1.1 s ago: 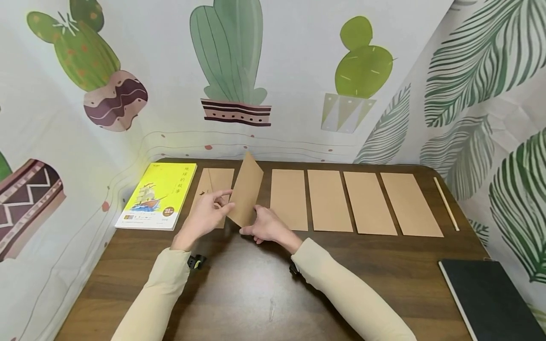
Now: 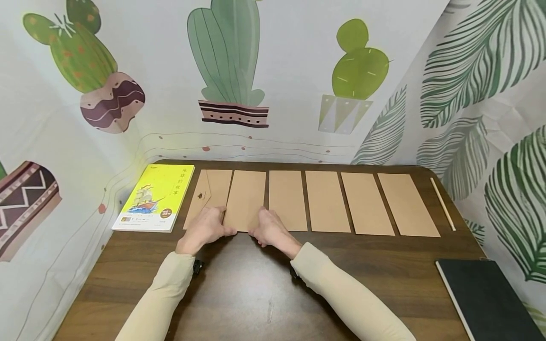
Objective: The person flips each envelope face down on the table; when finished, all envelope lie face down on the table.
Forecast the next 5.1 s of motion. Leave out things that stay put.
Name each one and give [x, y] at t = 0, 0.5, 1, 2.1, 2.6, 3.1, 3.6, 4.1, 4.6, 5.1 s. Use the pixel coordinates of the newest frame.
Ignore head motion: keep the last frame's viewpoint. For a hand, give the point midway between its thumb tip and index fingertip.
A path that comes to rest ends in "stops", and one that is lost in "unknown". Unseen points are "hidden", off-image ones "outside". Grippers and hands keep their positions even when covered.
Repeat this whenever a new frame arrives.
left hand: [231, 220] [232, 221] [231, 219] [192, 219] [194, 221] [195, 222] [195, 222] [196, 217] [194, 220] [194, 221]
right hand: [255, 227] [257, 226] [258, 222] [216, 226] [214, 225] [212, 217] [208, 216] [214, 221] [215, 224] [210, 221]

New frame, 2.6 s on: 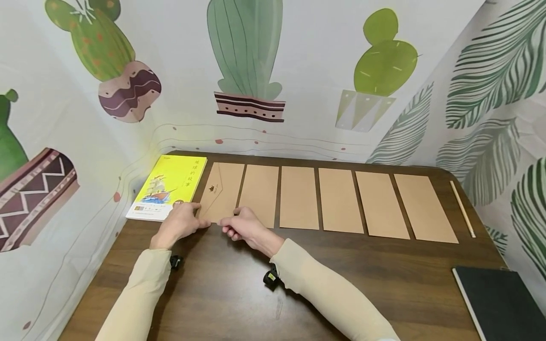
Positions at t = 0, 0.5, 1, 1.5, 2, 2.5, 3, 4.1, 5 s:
brown paper envelope: [221, 192] [220, 190] [226, 192] [225, 192] [220, 192] [220, 192] [219, 186] [209, 189] [215, 193]
left hand: [205, 214] [206, 216] [207, 216] [208, 211] [205, 213] [206, 215] [210, 214] [196, 201] [200, 212]
right hand: [225, 220] [224, 212] [220, 210] [226, 215] [227, 219] [222, 215] [220, 206] [216, 223] [228, 218]

